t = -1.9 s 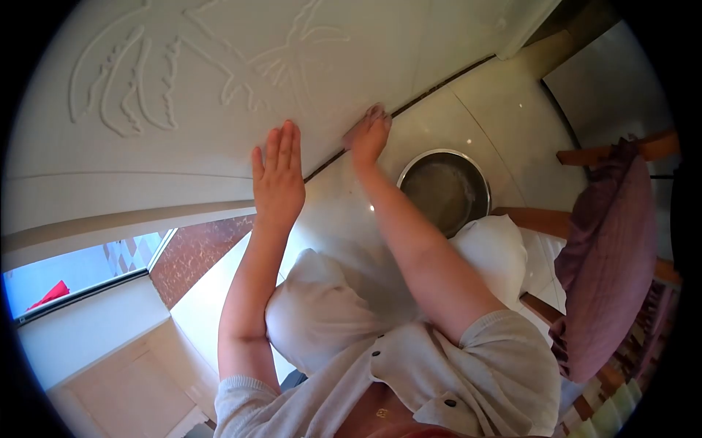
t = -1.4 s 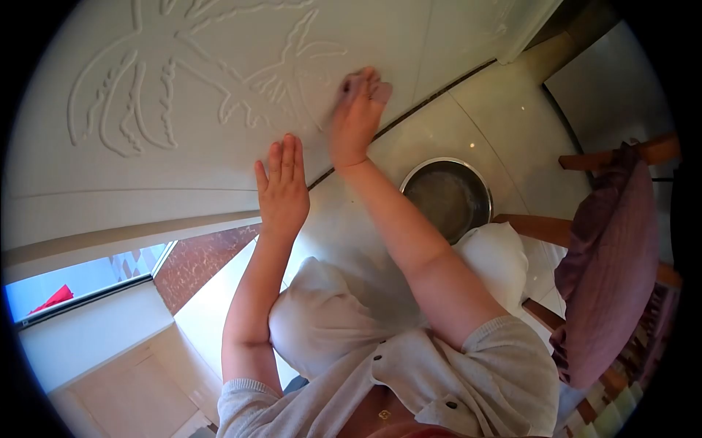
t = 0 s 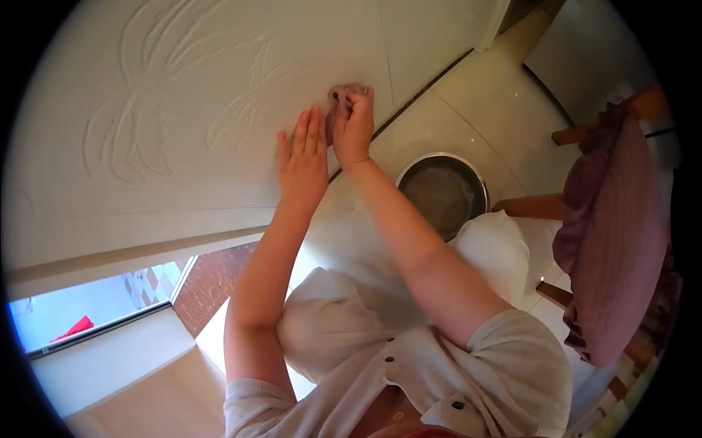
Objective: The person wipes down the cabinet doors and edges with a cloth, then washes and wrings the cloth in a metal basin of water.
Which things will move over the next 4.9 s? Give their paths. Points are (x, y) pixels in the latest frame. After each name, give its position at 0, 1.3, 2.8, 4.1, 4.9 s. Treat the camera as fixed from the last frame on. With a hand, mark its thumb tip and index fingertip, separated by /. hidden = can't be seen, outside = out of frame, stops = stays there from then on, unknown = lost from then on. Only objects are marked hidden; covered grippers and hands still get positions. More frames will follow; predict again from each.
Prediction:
mauve cleaning cloth: (347, 101) (375, 89) (353, 150) (318, 174) (289, 187)
left hand: (311, 150)/(319, 113) (319, 145)/(333, 113) (322, 160)/(332, 133) (292, 225)/(291, 204) (289, 232)/(284, 213)
right hand: (344, 98)/(350, 92) (381, 79)/(380, 83) (357, 141)/(359, 141) (320, 162)/(314, 169) (287, 189)/(288, 181)

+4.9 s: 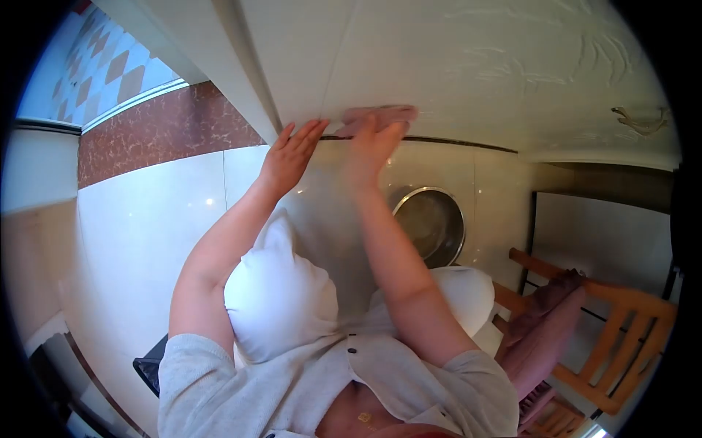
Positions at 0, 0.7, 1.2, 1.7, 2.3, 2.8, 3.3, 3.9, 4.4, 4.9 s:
mauve cleaning cloth: (376, 117) (404, 95) (441, 86) (432, 65) (321, 119) (299, 117) (331, 127) (341, 131) stops
left hand: (300, 150)/(314, 128) (295, 153)/(312, 128) (295, 153)/(313, 128) (296, 153)/(311, 129) (283, 158)/(293, 136) (283, 165)/(287, 145) (280, 163)/(290, 138) (280, 163)/(291, 136) (286, 161)/(299, 135) (285, 160)/(299, 134)
right hand: (373, 117)/(381, 111) (401, 79)/(404, 79) (433, 76)/(435, 75) (433, 57)/(444, 52) (307, 125)/(308, 116) (283, 121)/(280, 109) (319, 128)/(321, 118) (338, 126)/(344, 121) (340, 122)/(350, 128) (340, 120)/(353, 133)

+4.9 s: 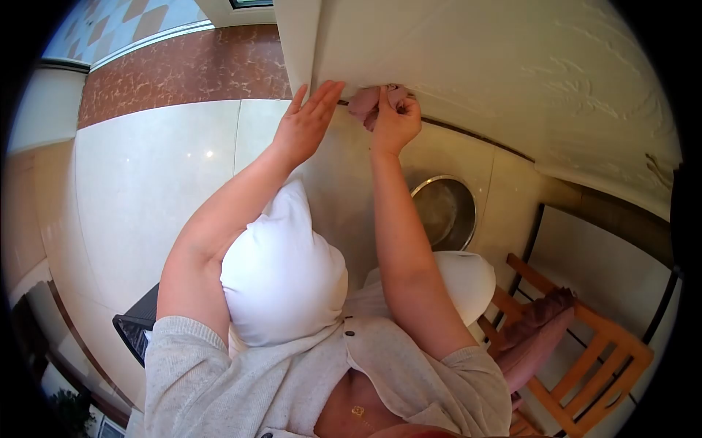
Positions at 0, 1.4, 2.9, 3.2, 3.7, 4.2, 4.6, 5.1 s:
mauve cleaning cloth: (378, 102) (362, 106) (352, 103) (350, 99) (343, 101) (334, 95) (337, 104) (341, 95)
left hand: (313, 118)/(333, 93) (317, 116)/(330, 95) (324, 132)/(349, 109) (327, 125)/(351, 101) (339, 108)/(341, 101) (326, 89)/(335, 85) (326, 95)/(326, 89) (330, 89)/(333, 83)
right hand: (382, 87)/(393, 104) (369, 92)/(374, 95) (364, 103)/(358, 94) (365, 97)/(356, 94) (346, 101)/(344, 92) (339, 113)/(350, 87) (356, 111)/(367, 88) (359, 116)/(357, 91)

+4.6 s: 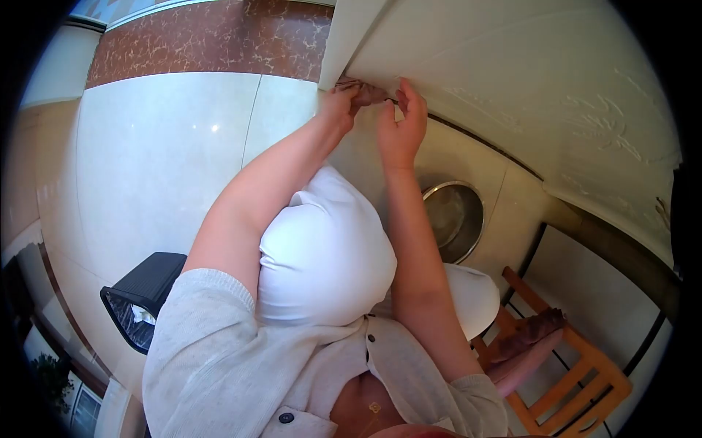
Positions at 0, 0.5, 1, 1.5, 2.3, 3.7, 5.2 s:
mauve cleaning cloth: (364, 93) (373, 85) (391, 90) (393, 91) (379, 91) (345, 82) (328, 67)
left hand: (355, 82)/(355, 76) (364, 76)/(367, 71) (382, 75)/(388, 71) (379, 82)/(385, 76) (376, 89)/(379, 79) (335, 78)/(340, 58) (331, 73)/(346, 50)
right hand: (388, 104)/(403, 82) (390, 110)/(393, 84) (424, 116)/(433, 89) (415, 117)/(421, 91) (417, 118)/(421, 94) (398, 110)/(406, 85) (380, 103)/(384, 68)

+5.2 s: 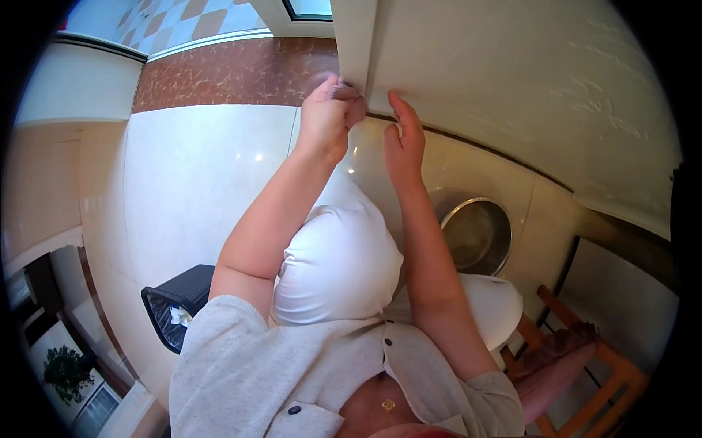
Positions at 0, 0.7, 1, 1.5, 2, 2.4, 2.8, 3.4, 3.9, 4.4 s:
mauve cleaning cloth: (344, 99) (368, 117) (397, 125) (414, 125) (448, 136) (476, 140) (369, 124) (352, 125) stops
left hand: (347, 104)/(358, 82) (369, 120)/(376, 112) (393, 120)/(401, 124) (364, 133)/(349, 101) (369, 129)/(349, 98) (355, 136)/(348, 100) (358, 124)/(360, 126) (350, 120)/(354, 113) (337, 115)/(346, 108) (349, 118)/(353, 115)
right hand: (394, 126)/(392, 95) (387, 131)/(384, 103) (393, 123)/(404, 109) (418, 114)/(419, 116) (462, 132)/(463, 133) (482, 139)/(482, 138) (375, 123)/(369, 120) (368, 142)/(383, 130) (375, 141)/(388, 131) (367, 136)/(374, 119)

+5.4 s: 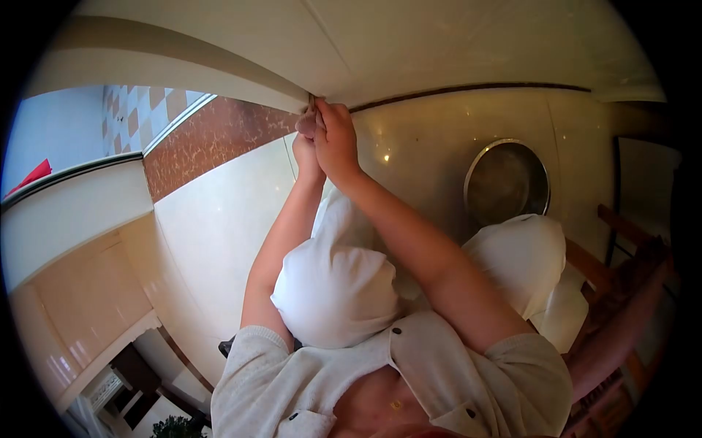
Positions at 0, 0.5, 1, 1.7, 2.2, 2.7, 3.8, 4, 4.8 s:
mauve cleaning cloth: (309, 118) (327, 126) (365, 114) (382, 103) (416, 97) (444, 90) (445, 84) (447, 83) (418, 85)
left hand: (324, 125)/(325, 119) (324, 142)/(317, 109) (322, 145)/(312, 115) (323, 144)/(313, 114) (325, 144)/(314, 113) (324, 137)/(315, 113) (386, 110)/(410, 91) (397, 109)/(416, 97) (388, 109)/(403, 104)
right hand: (321, 121)/(320, 98) (327, 121)/(326, 122) (364, 109)/(363, 105) (385, 87)/(381, 83) (421, 85)/(418, 81) (448, 75)/(441, 71) (447, 77)/(441, 77) (451, 82)/(445, 83) (411, 89)/(426, 84)

